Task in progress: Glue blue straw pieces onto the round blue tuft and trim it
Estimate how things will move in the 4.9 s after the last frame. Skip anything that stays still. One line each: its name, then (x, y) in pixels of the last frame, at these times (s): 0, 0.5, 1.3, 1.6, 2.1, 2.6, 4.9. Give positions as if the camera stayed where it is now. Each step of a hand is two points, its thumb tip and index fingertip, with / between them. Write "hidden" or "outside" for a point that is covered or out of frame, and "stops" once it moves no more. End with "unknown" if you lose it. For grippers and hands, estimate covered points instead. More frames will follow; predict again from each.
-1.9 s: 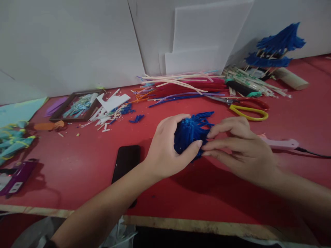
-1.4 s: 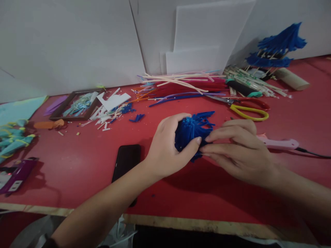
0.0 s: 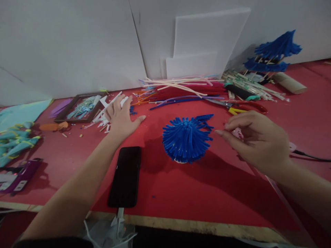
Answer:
round blue tuft: (186, 139) (189, 139) (191, 147) (192, 147) (195, 146) (191, 142) (185, 138)
pink hot glue gun: (240, 136) (240, 136) (240, 136) (240, 136) (240, 136) (250, 143) hidden
left hand: (145, 114)/(135, 102) (201, 142)/(189, 122) (200, 141)/(202, 130) (197, 141)/(204, 130) (203, 140)/(206, 126) (188, 129)/(205, 118) (180, 159)/(159, 116)
right hand: (219, 128)/(222, 131) (211, 144)/(203, 143) (210, 158)/(204, 160) (210, 164)/(203, 160) (233, 145)/(222, 144) (262, 149)/(251, 139) unknown

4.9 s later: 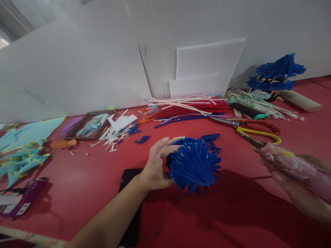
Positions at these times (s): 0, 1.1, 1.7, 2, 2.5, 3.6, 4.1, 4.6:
round blue tuft: (193, 164) (190, 154) (191, 155) (191, 154) (192, 154) (196, 159) stops
pink hot glue gun: hidden (259, 190) (258, 190) (259, 191) (265, 197) hidden (269, 197) (272, 202)
left hand: (188, 187)/(165, 143) (195, 170)/(170, 128) (197, 171)/(173, 132) (197, 171)/(172, 131) (198, 170)/(170, 128) (200, 179)/(175, 131) stops

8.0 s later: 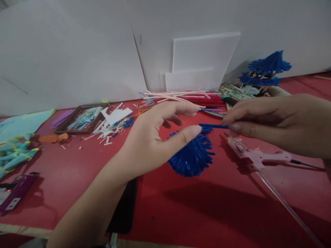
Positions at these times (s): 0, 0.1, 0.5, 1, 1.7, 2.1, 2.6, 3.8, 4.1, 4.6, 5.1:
short blue straw piece: (214, 126) (212, 128) (210, 132) (249, 153) (220, 162) (213, 164) (218, 147) hidden hidden hidden hidden
left hand: (199, 127)/(201, 115) (204, 135)/(204, 127) (198, 132)/(201, 131) (215, 148)/(213, 150) (192, 144)/(199, 158) (185, 141)/(194, 154) (187, 125)/(197, 113) (201, 145)/(199, 126) (199, 145)/(198, 125) (194, 143)/(197, 128) (196, 141)/(196, 129)
right hand: (230, 125)/(221, 129) (226, 125)/(223, 131) (220, 132)/(217, 137) (217, 154)/(214, 144) (229, 164)/(229, 172) (243, 161)/(221, 170) (240, 169)/(227, 171) (210, 167)/(205, 169) (209, 167)/(204, 169) (207, 165)/(204, 168) (225, 131)/(223, 129)

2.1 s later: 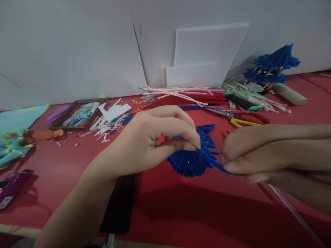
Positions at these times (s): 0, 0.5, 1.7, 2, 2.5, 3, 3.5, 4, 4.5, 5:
round blue tuft: (191, 157) (191, 157) (197, 154) (198, 154) (198, 154) (200, 153) (197, 152) stops
short blue straw piece: (220, 166) (224, 147) hidden hidden hidden hidden hidden hidden hidden hidden
short blue straw piece: hidden hidden hidden hidden hidden hidden hidden (217, 137) (224, 139) (225, 142)
left hand: (188, 140)/(199, 154) (190, 123)/(202, 109) (204, 144)/(202, 123) (202, 144)/(201, 123) (197, 142)/(201, 125) (199, 140)/(199, 127) (185, 121)/(199, 127) (186, 117)/(198, 111) (215, 137)/(213, 137) (227, 149)/(221, 151)
right hand: (256, 164)/(229, 173) (248, 171)/(233, 173) (214, 167)/(207, 170) (212, 167)/(207, 169) (210, 165)/(206, 168) (230, 129)/(228, 127) (213, 138)/(217, 144) (233, 134)/(229, 140) (243, 136)/(231, 137) (240, 138)/(241, 136)

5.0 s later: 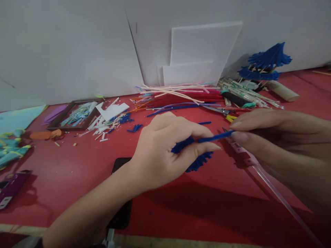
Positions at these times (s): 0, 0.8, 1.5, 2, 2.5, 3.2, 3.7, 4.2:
short blue straw piece: (216, 137) (231, 171) (214, 144) hidden hidden hidden hidden hidden
left hand: (218, 143)/(213, 145) (222, 167)/(210, 179) (200, 156)/(192, 127) (191, 143)/(195, 124) (198, 142)/(194, 123) (194, 138)/(195, 124) (195, 138)/(195, 128) (195, 139)/(196, 129)
right hand: (231, 133)/(231, 131) (220, 182)/(243, 181) (240, 166)/(224, 160) (222, 165)/(206, 168) (215, 160)/(203, 163) (208, 161)/(204, 164) (209, 157)/(203, 160) (198, 161)/(200, 160)

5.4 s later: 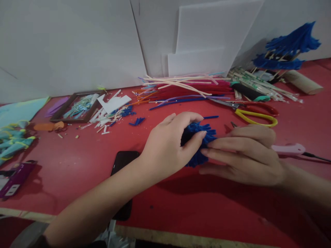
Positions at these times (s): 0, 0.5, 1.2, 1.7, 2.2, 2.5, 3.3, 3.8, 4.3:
left hand: (203, 132)/(203, 123) (202, 133)/(202, 122) (210, 130)/(206, 119) (210, 139)/(203, 122) (206, 135)/(202, 121) (207, 135)/(202, 123) (210, 143)/(201, 111) (211, 144)/(206, 123) (206, 142)/(206, 124)
right hand: (201, 161)/(203, 153) (218, 148)/(207, 156) (213, 148)/(208, 158) (210, 154)/(206, 158) (208, 160)/(202, 158) (206, 159)/(200, 159) (210, 157)/(210, 141) (209, 155)/(205, 159) (217, 148)/(213, 148)

